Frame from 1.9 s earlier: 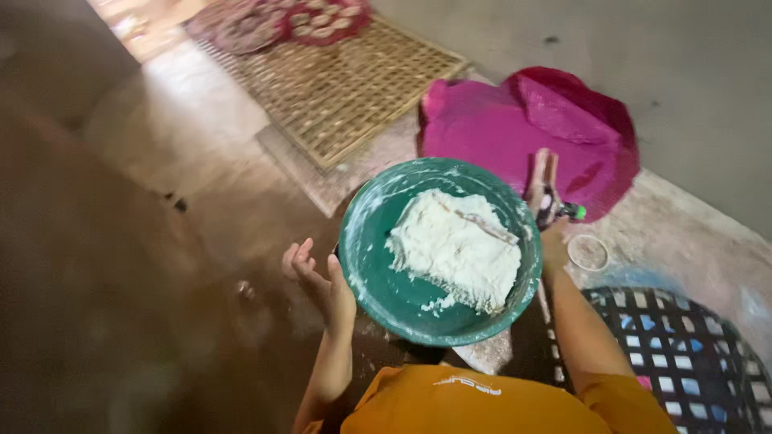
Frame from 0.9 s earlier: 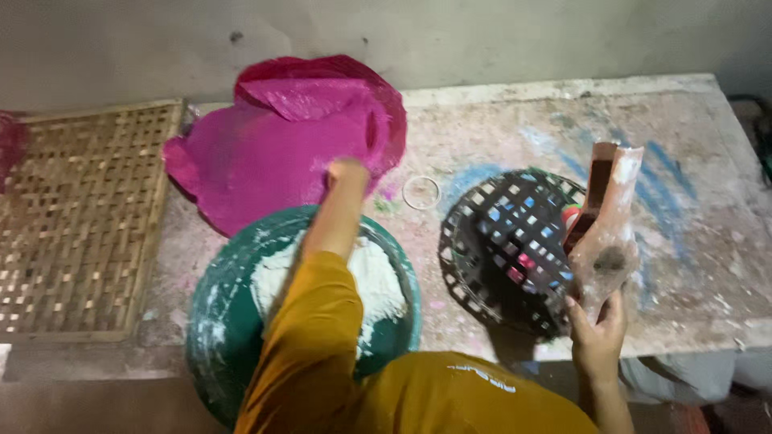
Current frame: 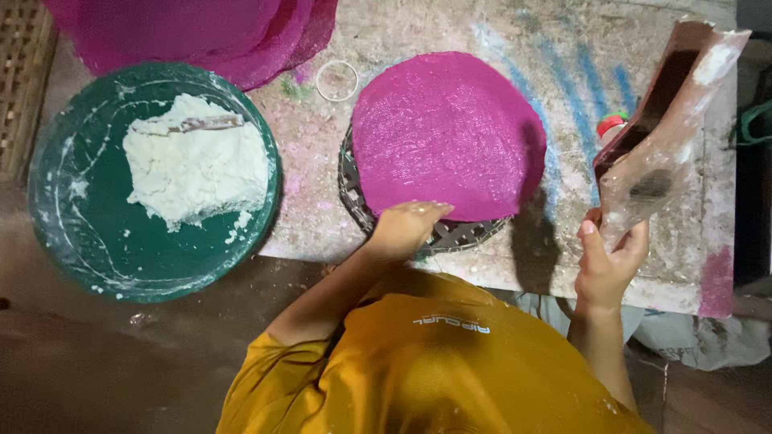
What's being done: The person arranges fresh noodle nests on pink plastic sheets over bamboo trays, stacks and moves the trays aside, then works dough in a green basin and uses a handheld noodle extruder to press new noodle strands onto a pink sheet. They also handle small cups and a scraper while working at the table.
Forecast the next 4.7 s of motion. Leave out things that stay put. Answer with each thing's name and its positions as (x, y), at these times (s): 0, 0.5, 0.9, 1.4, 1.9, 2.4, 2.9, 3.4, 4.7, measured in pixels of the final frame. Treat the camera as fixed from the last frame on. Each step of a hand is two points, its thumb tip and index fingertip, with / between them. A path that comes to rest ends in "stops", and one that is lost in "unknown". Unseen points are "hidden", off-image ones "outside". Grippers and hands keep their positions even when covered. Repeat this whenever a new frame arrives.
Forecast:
handheld noodle extruder: (649, 169) (515, 145) (420, 181) (413, 173) (413, 160) (411, 155) (433, 137) (266, 322) (48, 187)
round pink plastic sheet: (449, 136) (433, 131) stops
left hand: (428, 220)/(448, 203) (383, 196)/(391, 157) (300, 124)/(335, 140) (303, 125)/(332, 143) (298, 113)/(329, 130) (356, 155)/(392, 163) (363, 209)/(360, 176) (261, 311)/(276, 290) (83, 172)/(34, 160)
right hand: (586, 221)/(609, 205) (534, 212)/(515, 211) (464, 189)/(479, 229) (445, 184)/(469, 200) (448, 172)/(474, 189) (442, 167)/(463, 180) (453, 175)/(459, 166) (323, 303)/(319, 252) (81, 179)/(49, 159)

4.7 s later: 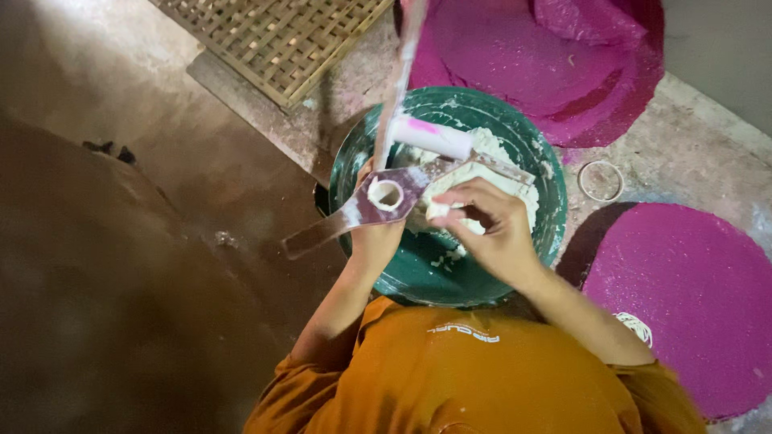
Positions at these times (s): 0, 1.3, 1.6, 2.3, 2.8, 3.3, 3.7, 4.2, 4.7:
handheld noodle extruder: (388, 187) (352, 203) (352, 202) (439, 216) (400, 188) (400, 168) (430, 197) (413, 202) (301, 149)
flat wooden scraper stick: (497, 168) (399, 203) (428, 236) (487, 219) (448, 187) (461, 211) (477, 207) (470, 224) (509, 193)
left hand: (418, 190)/(397, 164) (379, 200)/(348, 178) (380, 198)/(348, 173) (451, 223)/(448, 196) (424, 193)/(408, 166) (412, 180)/(395, 138) (437, 200)/(428, 158) (436, 214)/(434, 184) (344, 172)/(340, 161)
right hand: (444, 211)/(441, 188) (413, 222)/(418, 225) (460, 257)/(450, 242) (494, 230)/(494, 224) (497, 220)/(481, 193) (472, 222)/(459, 198) (486, 218)/(479, 202) (529, 241)/(511, 221) (544, 211)/(539, 170)

